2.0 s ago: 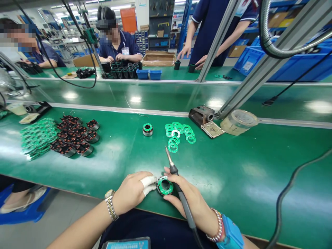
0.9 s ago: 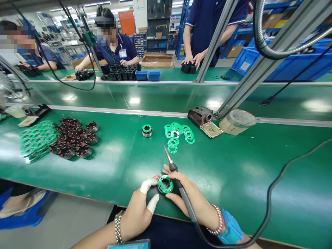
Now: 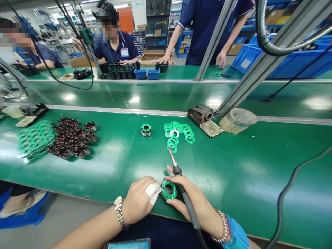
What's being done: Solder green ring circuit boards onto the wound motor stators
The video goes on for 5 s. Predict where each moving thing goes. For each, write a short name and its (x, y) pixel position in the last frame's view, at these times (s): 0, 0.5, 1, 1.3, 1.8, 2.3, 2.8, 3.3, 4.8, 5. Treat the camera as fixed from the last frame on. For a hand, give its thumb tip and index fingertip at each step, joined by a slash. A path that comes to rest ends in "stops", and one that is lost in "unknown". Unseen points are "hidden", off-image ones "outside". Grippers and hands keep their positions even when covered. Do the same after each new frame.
soldering iron: (183, 191) (187, 189) (187, 192) (187, 192) (187, 180) (214, 157) (228, 139) (182, 147) (190, 191) (186, 196)
stator with green ring board: (168, 190) (170, 189) (175, 196) (175, 193) (164, 170) (157, 121) (159, 95) (117, 100) stops
stator with green ring board: (146, 130) (146, 130) (146, 130) (146, 130) (146, 130) (154, 119) (157, 92) (115, 95) stops
left hand: (157, 190)/(162, 188) (156, 191)/(159, 182) (158, 189)/(164, 185) (160, 183)/(163, 187) (157, 176)/(154, 155) (152, 134)/(155, 114) (156, 103)/(153, 90) (165, 142)/(169, 129) (134, 185)/(136, 173) (130, 183)/(131, 166)
right hand: (170, 196)/(168, 179) (173, 192)/(171, 176) (174, 196)/(171, 179) (173, 195)/(171, 179) (173, 182)/(174, 166) (201, 154)/(203, 146) (217, 131)/(214, 132) (175, 147)/(175, 138) (180, 190)/(175, 181) (180, 192)/(173, 184)

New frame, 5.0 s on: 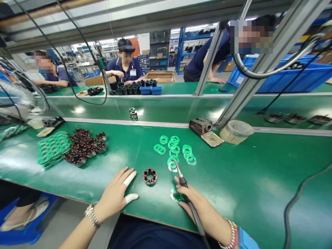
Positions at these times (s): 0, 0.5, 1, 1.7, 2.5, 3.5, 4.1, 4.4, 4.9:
soldering iron: (190, 203) (191, 205) (194, 205) (206, 208) (204, 213) (207, 217) (208, 216) (213, 212) (206, 197)
copper-wound motor stator: (150, 177) (155, 185) (162, 195) (156, 192) (159, 192) (160, 192) (159, 193) (160, 192) (164, 191)
green ring circuit board: (177, 195) (173, 194) (175, 193) (173, 193) (173, 193) (173, 193) (173, 193) (173, 193) (186, 195)
left hand: (137, 191)/(138, 173) (160, 196)/(159, 175) (164, 210)/(163, 183) (152, 195)/(161, 184) (156, 197)/(164, 187) (157, 197)/(165, 187) (156, 197)/(165, 188) (157, 198)/(164, 187) (165, 202)/(167, 180)
right hand: (184, 199)/(177, 190) (181, 199)/(177, 190) (182, 197)/(179, 196) (192, 198)/(187, 196) (193, 204)/(186, 203) (194, 208)/(186, 206) (195, 206)/(189, 201) (198, 203)/(192, 199) (189, 189)/(189, 182)

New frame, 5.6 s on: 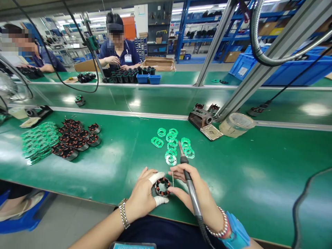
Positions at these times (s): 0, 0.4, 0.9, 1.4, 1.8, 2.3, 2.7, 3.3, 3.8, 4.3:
soldering iron: (190, 186) (179, 189) (177, 192) (178, 192) (179, 192) (195, 207) (192, 207) (176, 196) (184, 190) (187, 196)
green ring circuit board: (173, 179) (166, 187) (165, 186) (164, 187) (164, 188) (164, 187) (164, 187) (165, 187) stops
left hand: (167, 198)/(165, 174) (166, 197)/(165, 176) (163, 195)/(164, 175) (168, 199)/(165, 175) (168, 203)/(165, 174) (167, 197)/(164, 178) (168, 197)/(164, 177) (153, 186)/(157, 192) (166, 186)/(159, 185) (163, 182)/(158, 183)
right hand: (170, 186)/(175, 167) (163, 194)/(164, 179) (163, 190)/(162, 178) (163, 193)/(163, 178) (164, 194)/(165, 178) (185, 202)/(182, 196) (183, 199)/(178, 193) (166, 195)/(161, 182) (172, 183)/(168, 180) (174, 187)/(170, 186)

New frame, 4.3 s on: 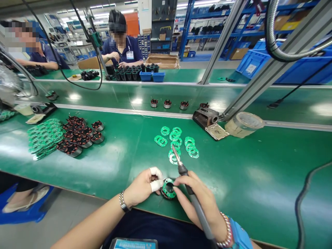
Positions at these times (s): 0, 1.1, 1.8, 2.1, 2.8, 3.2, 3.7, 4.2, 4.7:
soldering iron: (192, 196) (209, 204) (191, 198) (187, 200) (202, 205) (210, 212) (210, 212) (185, 196) (185, 202)
left hand: (167, 181)/(161, 182) (168, 180)/(160, 181) (163, 193)/(162, 193) (169, 185)/(162, 186) (166, 183)/(160, 187) (165, 182)/(159, 187) (163, 184)/(159, 187) (162, 183)/(160, 188) (161, 198)/(157, 209)
right hand: (179, 187)/(175, 186) (197, 196)/(188, 191) (176, 193)/(174, 182) (176, 190)/(169, 186) (186, 193)/(181, 193) (196, 202)/(186, 201) (196, 202)/(185, 200) (177, 194)/(168, 189) (175, 196)/(169, 186)

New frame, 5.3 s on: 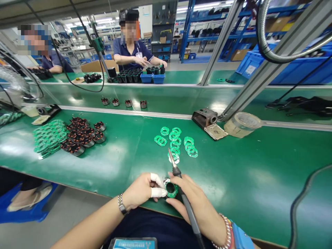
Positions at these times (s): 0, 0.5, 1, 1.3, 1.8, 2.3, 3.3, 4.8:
soldering iron: (185, 199) (179, 195) (195, 197) (203, 209) (201, 210) (185, 197) (180, 196) (187, 196)
left hand: (169, 194)/(163, 192) (168, 189)/(161, 190) (162, 184)/(158, 187) (161, 185)/(157, 187) (160, 185)/(157, 187) (161, 184)/(157, 186) (157, 185)/(157, 189) (158, 192)/(164, 188)
right hand: (173, 191)/(170, 181) (170, 185)/(163, 187) (182, 187)/(177, 189) (192, 201)/(182, 195) (190, 203)/(178, 199) (171, 196)/(170, 182) (169, 193)/(165, 183) (173, 197)/(172, 183)

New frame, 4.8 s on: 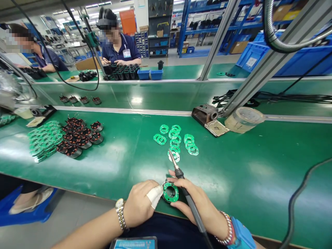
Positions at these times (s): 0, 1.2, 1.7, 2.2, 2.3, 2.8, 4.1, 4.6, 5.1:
soldering iron: (188, 198) (191, 198) (190, 196) (189, 195) (188, 196) (187, 196) (180, 164) (179, 164) (184, 175)
copper-wound motor stator: (170, 193) (170, 191) (172, 190) (172, 190) (172, 189) (168, 187) (140, 126) stops
green ring circuit board: (171, 192) (171, 190) (173, 187) (173, 188) (172, 187) (169, 186) (140, 124) stops
left hand: (159, 194)/(165, 189) (165, 193)/(164, 180) (158, 185)/(165, 182) (162, 187)/(163, 188) (162, 187)/(163, 187) (166, 197)/(164, 175) (146, 126)/(140, 119) (145, 125)/(141, 119) (104, 137)/(103, 131)
right hand: (174, 199)/(172, 184) (177, 195)/(173, 181) (176, 195)/(173, 180) (176, 194)/(172, 181) (176, 194)/(172, 181) (173, 194)/(172, 179) (177, 160)/(170, 156) (176, 159)/(169, 157) (179, 176)/(172, 169)

